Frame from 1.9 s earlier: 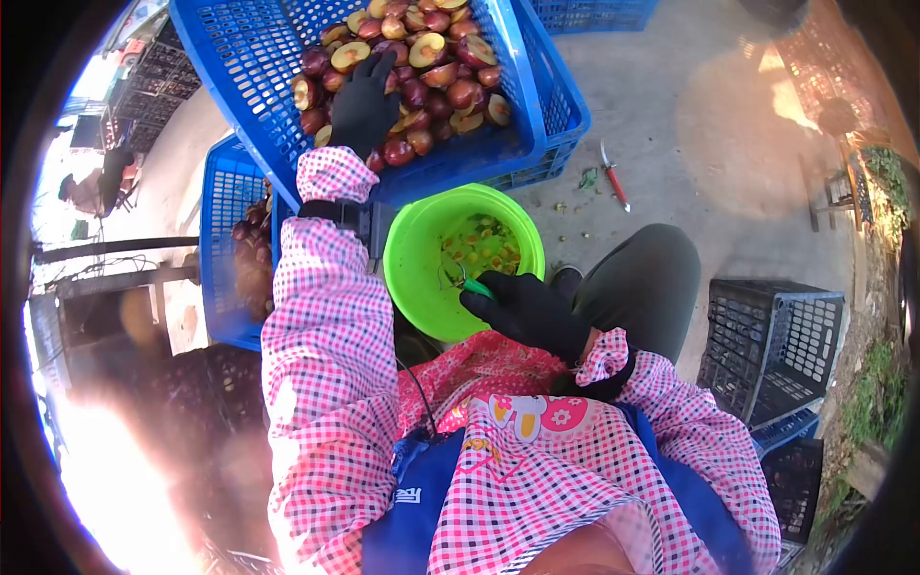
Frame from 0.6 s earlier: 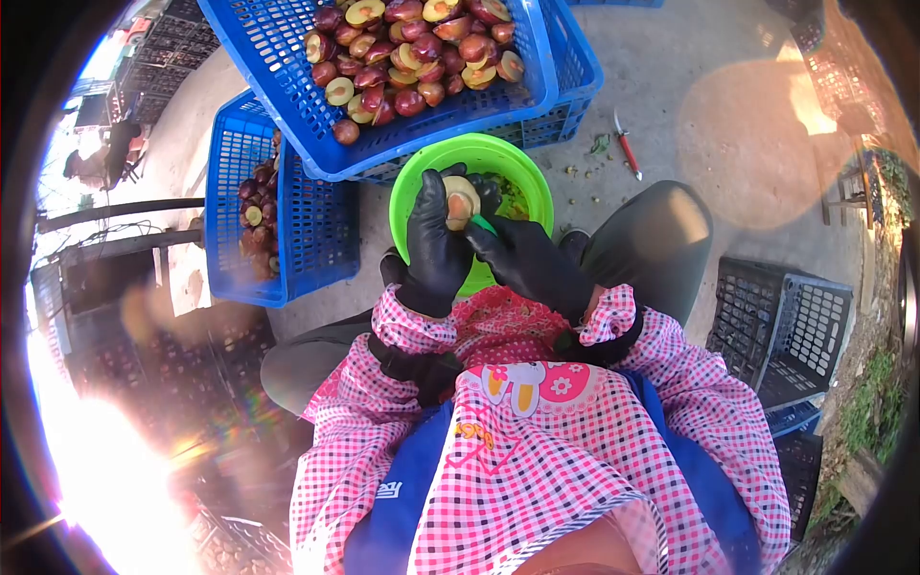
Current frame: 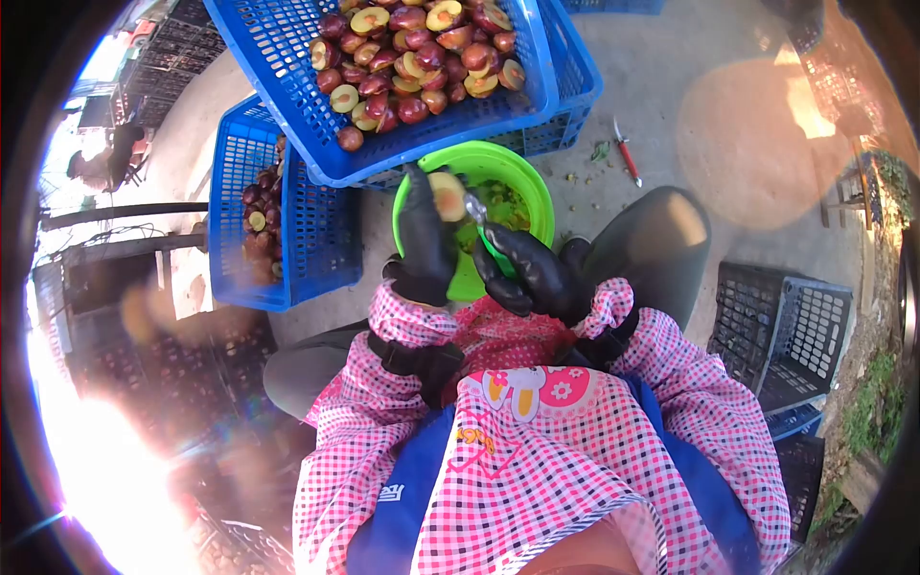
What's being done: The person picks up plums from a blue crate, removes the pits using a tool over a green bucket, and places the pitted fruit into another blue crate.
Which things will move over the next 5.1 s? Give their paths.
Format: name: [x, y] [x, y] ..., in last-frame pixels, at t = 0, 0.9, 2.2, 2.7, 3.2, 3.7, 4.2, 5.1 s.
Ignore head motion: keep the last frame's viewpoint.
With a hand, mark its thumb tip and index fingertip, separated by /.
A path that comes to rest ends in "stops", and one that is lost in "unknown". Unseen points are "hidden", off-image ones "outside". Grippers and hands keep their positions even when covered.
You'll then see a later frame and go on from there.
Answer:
green-handled pitting tool: [489, 241] [500, 206] [489, 224] [481, 232] [480, 238] [494, 241] [508, 215] [509, 212]
plum half: [446, 197] [357, 206] hidden hidden hidden hidden hidden hidden
plum half: hidden hidden [443, 205] [454, 219] [459, 223] [474, 196] hidden hidden
left hand: [398, 173]/[442, 169] [346, 202]/[336, 188] [401, 189]/[446, 177] [431, 198]/[463, 194] [426, 184]/[473, 202] [425, 164]/[474, 170] [488, 97]/[465, 82] [458, 212]/[485, 204]
right hand: [494, 225]/[490, 280] [481, 230]/[502, 202] [489, 241]/[492, 236] [477, 249]/[494, 245] [475, 249]/[487, 255] [502, 229]/[489, 275] [498, 222]/[495, 233] [504, 229]/[522, 220]

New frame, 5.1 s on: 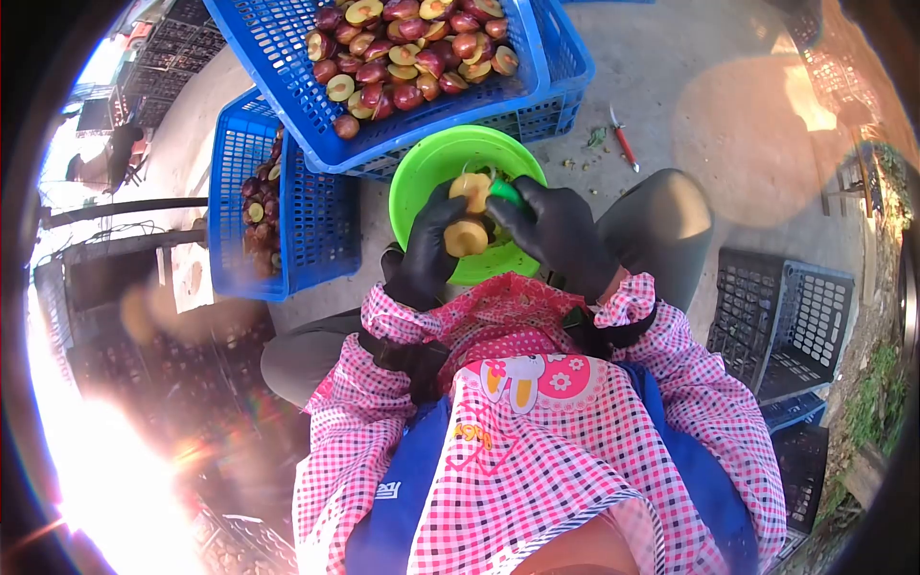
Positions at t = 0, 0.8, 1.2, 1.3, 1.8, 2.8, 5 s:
green-handled pitting tool: [502, 190] [490, 207] [491, 221] [486, 220] [474, 208] [486, 202] [485, 182]
pair of plum halves: [469, 214] [471, 206] [475, 191] [471, 186] hidden hidden hidden
left hand: [451, 191]/[478, 184] [438, 174]/[471, 180] [447, 168]/[482, 165] [435, 160]/[474, 162] [318, 105]/[294, 94] [425, 158]/[465, 163] [371, 93]/[397, 88]
right hand: [496, 206]/[515, 198] [481, 219]/[497, 234] [505, 200]/[497, 253] [497, 202]/[494, 256] [471, 213]/[472, 240] [479, 214]/[492, 216] [476, 193]/[478, 208]

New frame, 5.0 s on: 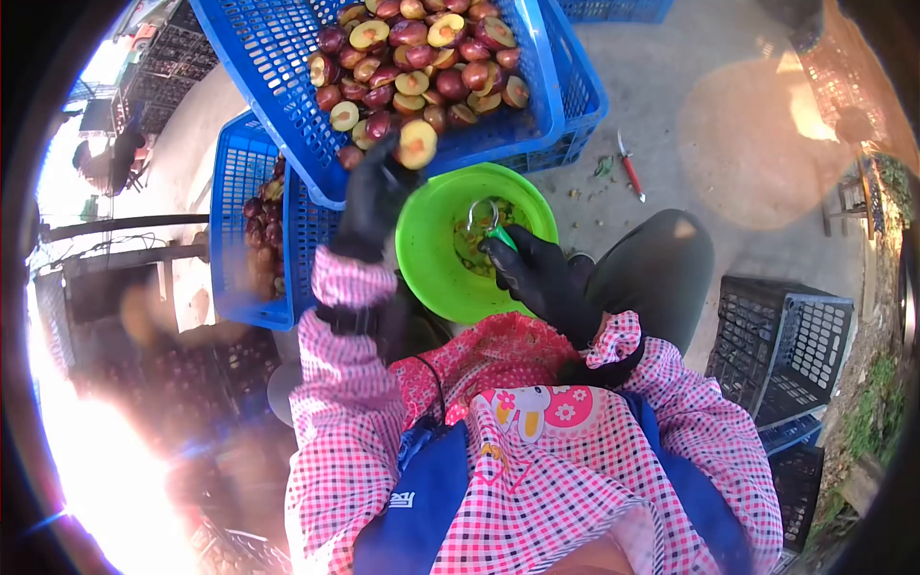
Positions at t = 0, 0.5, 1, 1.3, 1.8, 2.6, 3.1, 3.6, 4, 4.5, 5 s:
green-handled pitting tool: [497, 233] [492, 254] [501, 277] [497, 278] [486, 248] [503, 248] [495, 259] [490, 276] [494, 252] [526, 228] [492, 256]
plum half: [415, 145] [468, 233] [484, 233] [410, 222] hidden hidden hidden hidden hidden hidden hidden
plum half: hidden hidden hidden hidden hidden [476, 233] [481, 239] [438, 195] hidden hidden hidden
pair of plum halves: hidden hidden hidden hidden hidden hidden hidden hidden hidden [419, 151] [465, 250]
left hand: [380, 132]/[407, 127] [429, 208]/[481, 207] [444, 214]/[498, 210] [394, 231]/[409, 202] [412, 84]/[391, 73] [471, 214]/[489, 209] [452, 210]/[489, 220] [409, 161]/[449, 160] [414, 101]/[407, 83] [429, 144]/[412, 125] [437, 222]/[467, 210]
right hand: [489, 247]/[489, 258] [486, 270]/[495, 274] [504, 258]/[509, 315] [503, 270]/[503, 322] [490, 255]/[490, 294] [497, 270]/[512, 261] [494, 267]/[502, 292] [503, 268]/[502, 314] [499, 259]/[495, 294] [523, 242]/[514, 246] [488, 278]/[502, 265]

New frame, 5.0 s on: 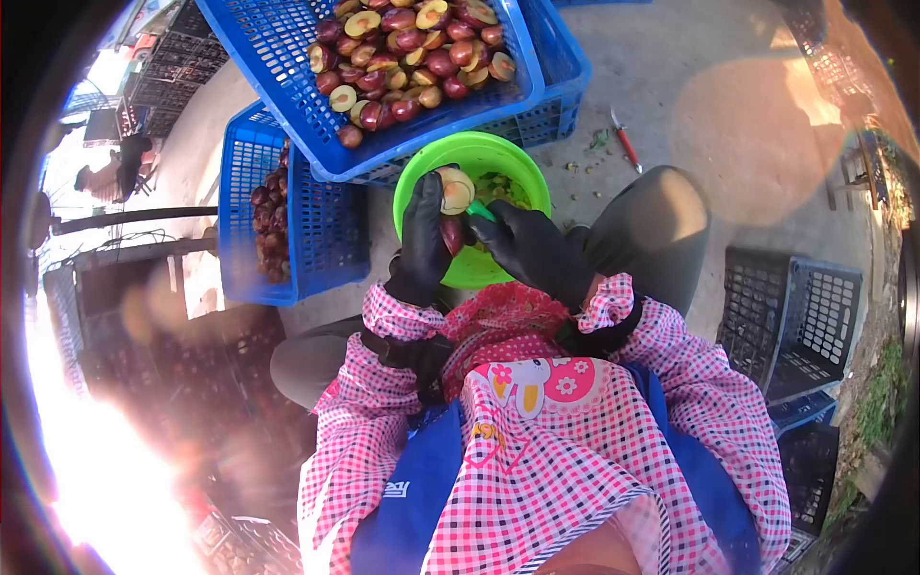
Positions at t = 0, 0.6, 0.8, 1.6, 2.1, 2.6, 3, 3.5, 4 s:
green-handled pitting tool: [479, 210] [477, 210] [478, 213] [480, 238] [473, 237] [484, 200] [516, 181] [487, 209] [482, 215]
pair of plum halves: [453, 206] [455, 207] [458, 211] [464, 206] [344, 185] hidden hidden hidden hidden
plum half: hidden hidden hidden hidden hidden hidden [483, 188] [463, 198] [471, 194]
left hand: [424, 179]/[454, 168] [425, 176]/[461, 171] [428, 178]/[466, 184] [428, 181]/[468, 174] [329, 177]/[346, 173] [439, 94]/[426, 78] [470, 183]/[503, 194] [442, 176]/[475, 179] [439, 162]/[487, 180]
right hand: [475, 228]/[490, 220] [473, 225]/[487, 224] [474, 224]/[486, 228] [479, 226]/[485, 272] [478, 229]/[480, 271] [483, 209]/[478, 237] [525, 169]/[492, 188] [483, 225]/[491, 216] [483, 212]/[491, 255]

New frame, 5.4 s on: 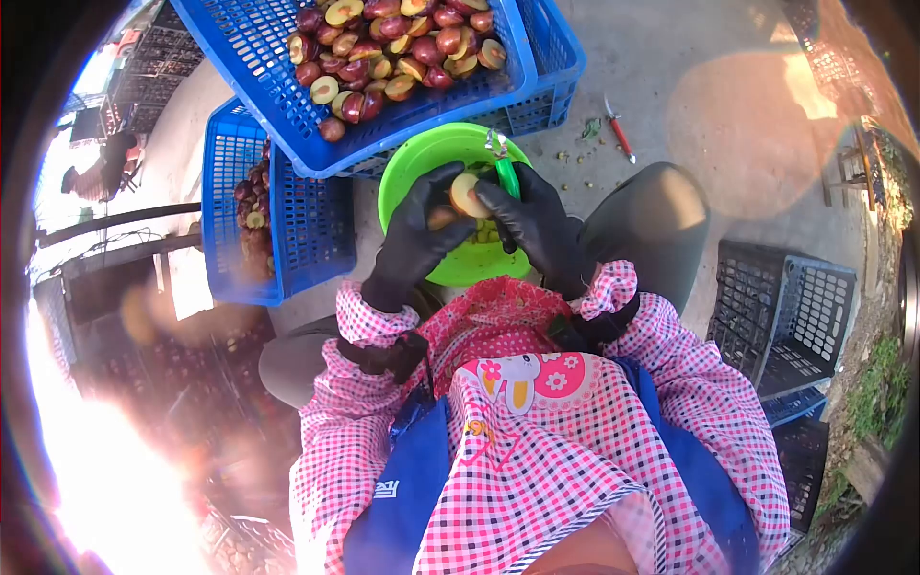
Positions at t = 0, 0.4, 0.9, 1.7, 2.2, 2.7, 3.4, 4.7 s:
green-handled pitting tool: [506, 172] [489, 188] [473, 217] [473, 223] [477, 233] [471, 212] [464, 197] [466, 220]
pair of plum halves: [461, 201] [450, 223] [449, 213] [450, 222] [458, 196] hidden hidden hidden
plum half: hidden hidden hidden hidden hidden hidden [412, 160] [444, 201]
left hand: [477, 224]/[466, 175] [428, 189]/[468, 216] [418, 188]/[462, 182] [420, 181]/[462, 199] [424, 158]/[457, 180] [229, 170]/[206, 173] [390, 169]/[409, 139] [404, 159]/[468, 176]
right hand: [483, 186]/[485, 187] [470, 209]/[484, 177] [466, 233]/[486, 227] [462, 236]/[479, 249] [482, 212]/[482, 262] [471, 208]/[470, 245] [456, 211]/[468, 203] [454, 236]/[463, 240]

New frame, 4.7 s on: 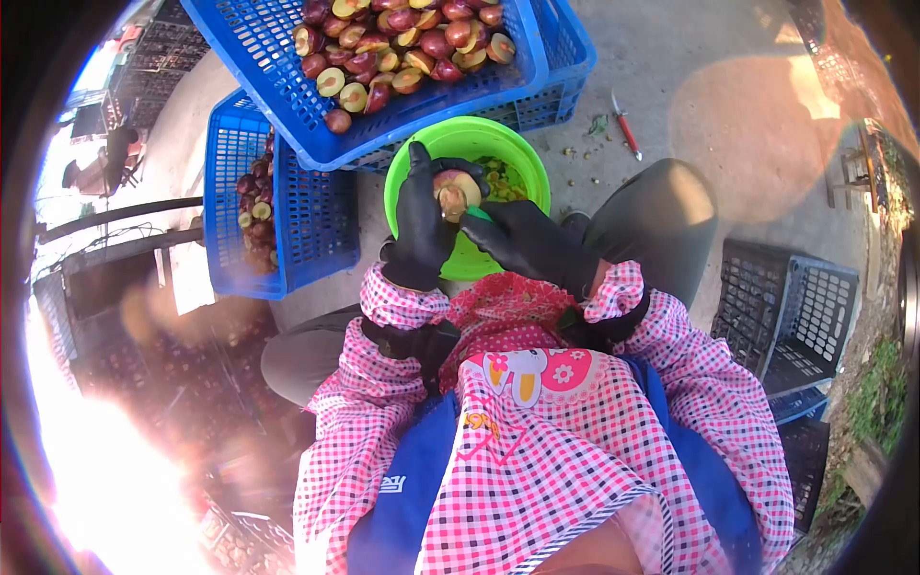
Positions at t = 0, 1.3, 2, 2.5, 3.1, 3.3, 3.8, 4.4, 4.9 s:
green-handled pitting tool: [476, 214] [471, 221] [483, 192] [474, 220] [480, 238] [476, 243] [473, 232] [493, 177] [486, 195]
left hand: [415, 151]/[480, 169] [397, 89]/[372, 86] [461, 190]/[447, 159] [428, 174]/[425, 152] [375, 149]/[457, 177] [378, 156]/[449, 152] [364, 91]/[347, 97] [432, 142]/[459, 137] [429, 143]/[470, 146]
right hand: [464, 230]/[473, 235] [462, 233]/[478, 239] [477, 206]/[495, 193] [467, 237]/[488, 229] [473, 237]/[489, 268] [478, 226]/[484, 277] [464, 249]/[491, 242] [486, 190]/[502, 184] [476, 207]/[493, 205]

